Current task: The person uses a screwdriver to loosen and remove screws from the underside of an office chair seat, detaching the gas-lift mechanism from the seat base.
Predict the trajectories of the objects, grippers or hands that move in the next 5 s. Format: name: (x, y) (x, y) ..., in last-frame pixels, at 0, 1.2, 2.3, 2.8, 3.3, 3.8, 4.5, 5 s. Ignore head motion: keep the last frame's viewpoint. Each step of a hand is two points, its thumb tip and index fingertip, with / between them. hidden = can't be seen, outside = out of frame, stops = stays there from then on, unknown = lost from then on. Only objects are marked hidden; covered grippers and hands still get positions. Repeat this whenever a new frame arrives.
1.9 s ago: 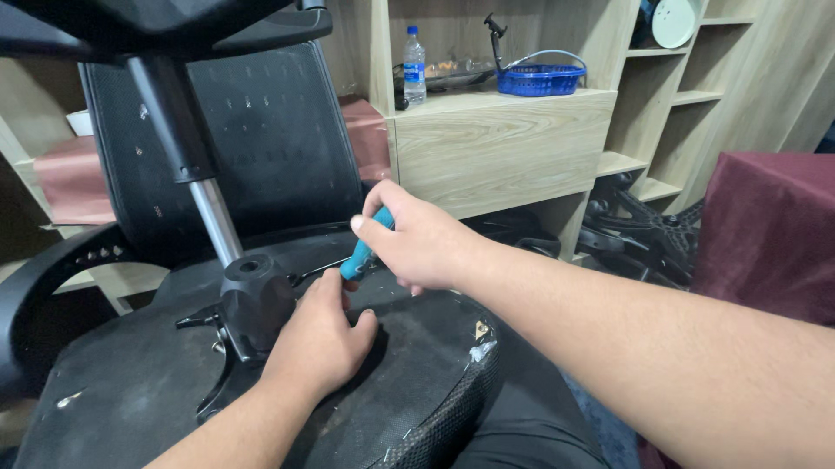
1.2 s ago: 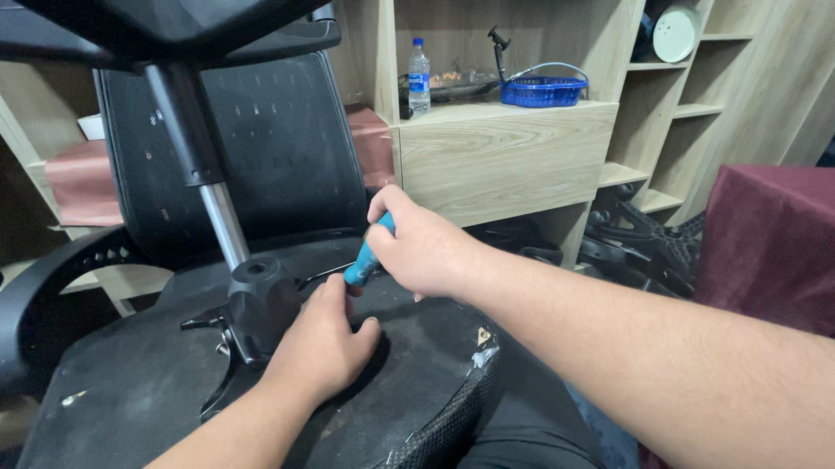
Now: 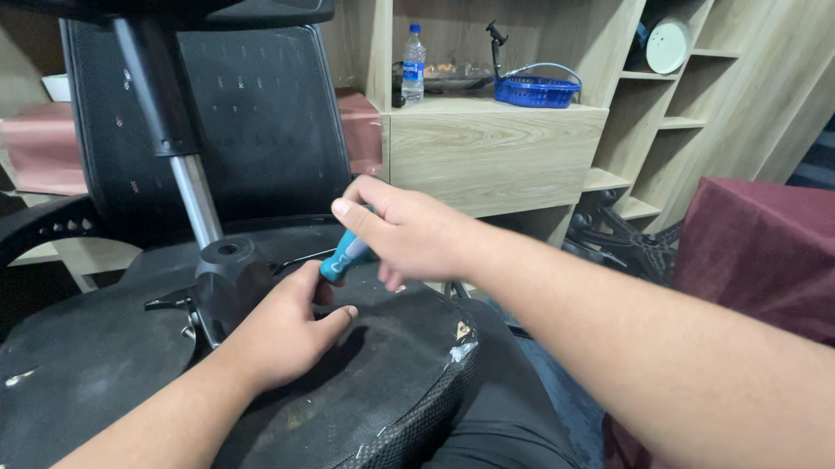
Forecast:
teal-handled screwdriver: (341, 259) (338, 261) (339, 260) (344, 198) (352, 251) (355, 238) (350, 198) (343, 251)
left hand: (356, 313)/(337, 285) (352, 311)/(335, 285) (355, 311)/(333, 285) (363, 275)/(289, 182) (403, 336)/(379, 315) (367, 293)/(358, 230) (363, 305)/(333, 240) (324, 299)/(337, 255)
right hand: (342, 214)/(346, 222) (350, 219)/(351, 225) (348, 241)/(325, 205) (341, 193)/(343, 174) (370, 261)/(358, 245) (377, 250)/(365, 234) (367, 176)/(366, 181) (354, 207)/(365, 200)

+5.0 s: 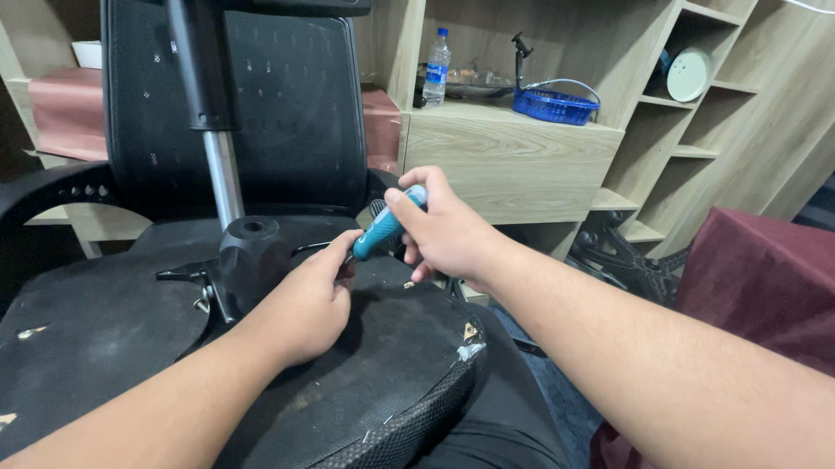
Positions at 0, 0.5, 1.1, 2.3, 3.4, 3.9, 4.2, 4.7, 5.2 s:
teal-handled screwdriver: (372, 238) (377, 240) (384, 246) (378, 245) (373, 224) (171, 54) (108, 138) (79, 219) (77, 268)
left hand: (347, 283)/(363, 242) (370, 299)/(359, 260) (379, 307)/(366, 261) (376, 309)/(354, 277) (384, 259)/(366, 204) (197, 62)/(170, 55) (147, 154)/(144, 142) (92, 214)/(86, 236) (89, 258)/(86, 277)
right hand: (389, 196)/(399, 191) (394, 213)/(400, 190) (406, 199)/(410, 222) (390, 219)/(396, 208) (362, 222)/(348, 201) (329, 250)/(331, 213) (336, 339)/(336, 292) (340, 357)/(333, 306) (340, 362)/(331, 310)

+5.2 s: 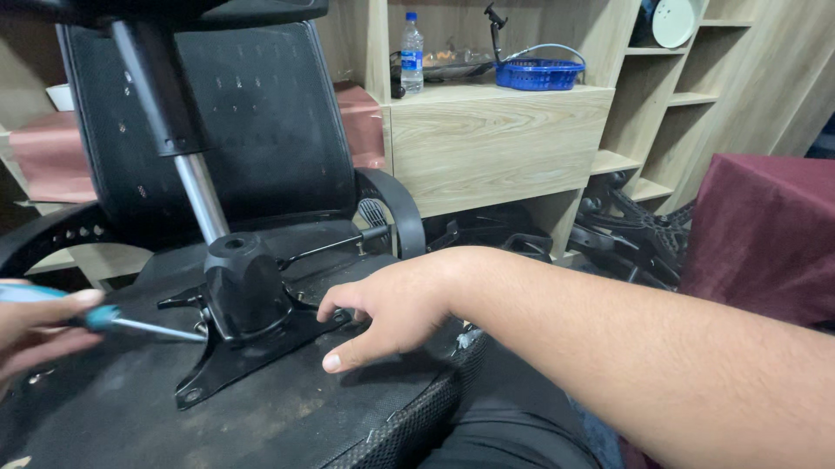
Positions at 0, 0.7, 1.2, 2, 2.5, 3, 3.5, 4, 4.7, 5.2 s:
teal-handled screwdriver: (81, 315) (101, 275) (111, 269) (110, 271) (115, 270) (116, 270) (123, 267) (120, 266) (122, 264) (114, 275)
left hand: (90, 304)/(92, 322) (79, 230)/(58, 227) (94, 208)/(67, 228) (79, 219)/(79, 213) (97, 217)/(96, 211) (98, 210)/(79, 227) (96, 198)/(96, 223) (64, 226)/(96, 216) (96, 242)/(114, 189) (94, 224)/(75, 220)
right hand: (335, 371)/(326, 319) (341, 381)/(325, 326) (341, 376)/(327, 322) (341, 381)/(327, 330) (338, 381)/(327, 332) (337, 383)/(327, 338) stops

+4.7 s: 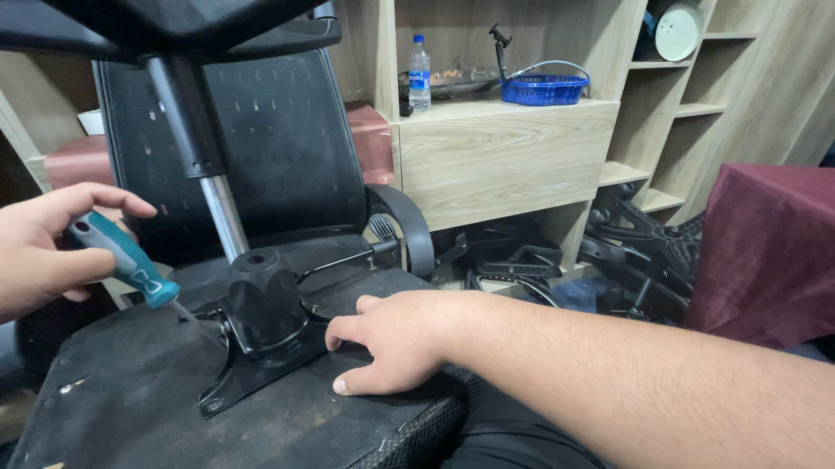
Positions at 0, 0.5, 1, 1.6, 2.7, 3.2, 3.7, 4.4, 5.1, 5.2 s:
teal-handled screwdriver: (146, 279) (138, 289) (141, 283) (129, 294) (137, 286) (131, 289) (147, 285) (151, 286) (146, 288) (136, 292)
left hand: (123, 258)/(140, 209) (121, 242)/(103, 238) (123, 232)/(92, 262) (112, 230)/(95, 257) (115, 233)/(80, 260) (134, 239)/(91, 238) (146, 220)/(145, 223) (132, 213)/(124, 231) (128, 228)/(105, 243) (126, 231)/(112, 244)

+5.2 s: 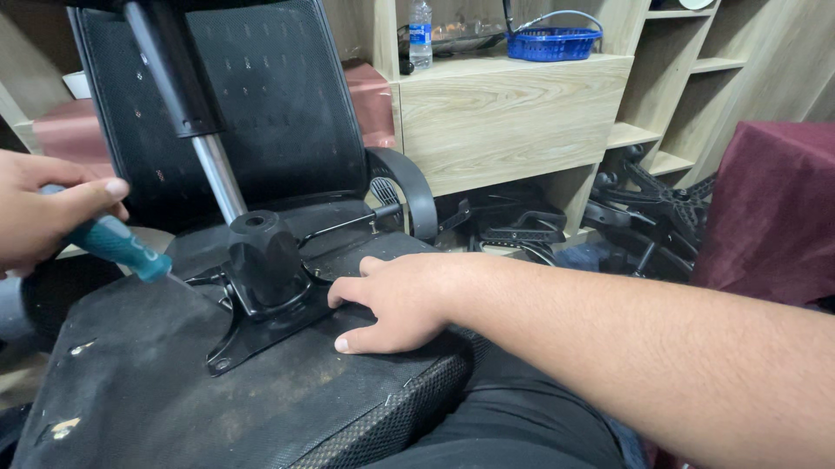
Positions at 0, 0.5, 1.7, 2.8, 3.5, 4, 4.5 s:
teal-handled screwdriver: (137, 255) (120, 263) (133, 254) (130, 256) (127, 263) (131, 264) (141, 252)
left hand: (122, 193)/(109, 208) (88, 184)/(79, 220) (109, 199)/(102, 205) (98, 202)/(93, 212) (125, 214)/(62, 247) (109, 221)/(63, 242) (121, 202)/(109, 197)
right hand: (342, 351)/(332, 304) (342, 350)/(334, 303) (315, 373)/(333, 352) (314, 385)/(352, 350) (354, 327)/(306, 217) (340, 324)/(329, 215) (295, 392)/(285, 383)

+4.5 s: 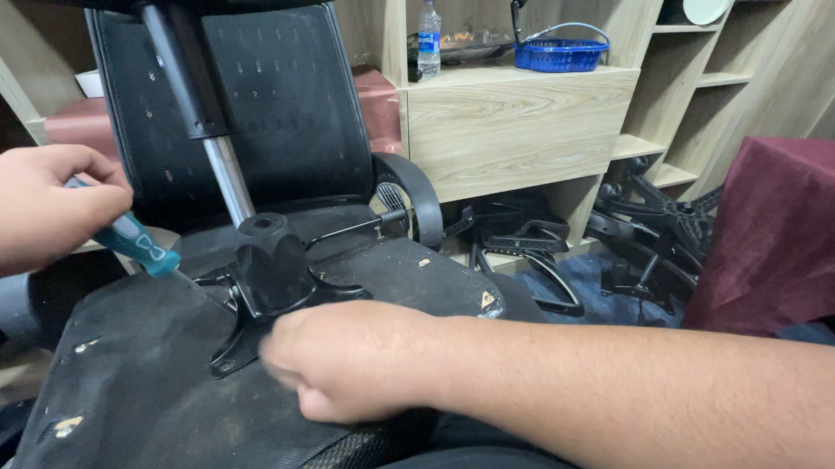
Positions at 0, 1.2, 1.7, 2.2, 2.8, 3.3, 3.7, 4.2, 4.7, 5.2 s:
teal-handled screwdriver: (147, 251) (143, 258) (142, 257) (139, 262) (145, 255) (132, 258) (133, 255) (143, 249) (137, 252) (154, 253)
left hand: (130, 201)/(118, 195) (145, 197)/(123, 199) (121, 223)/(101, 210) (131, 197)/(107, 221) (118, 206)/(115, 217) (100, 204)/(84, 228) (121, 203)/(92, 206) (127, 192)/(115, 186) (111, 191)/(114, 181) (150, 213)/(96, 218)
right hand: (299, 398)/(289, 388) (323, 357)/(318, 304) (333, 351)/(329, 298) (311, 377)/(302, 319) stops

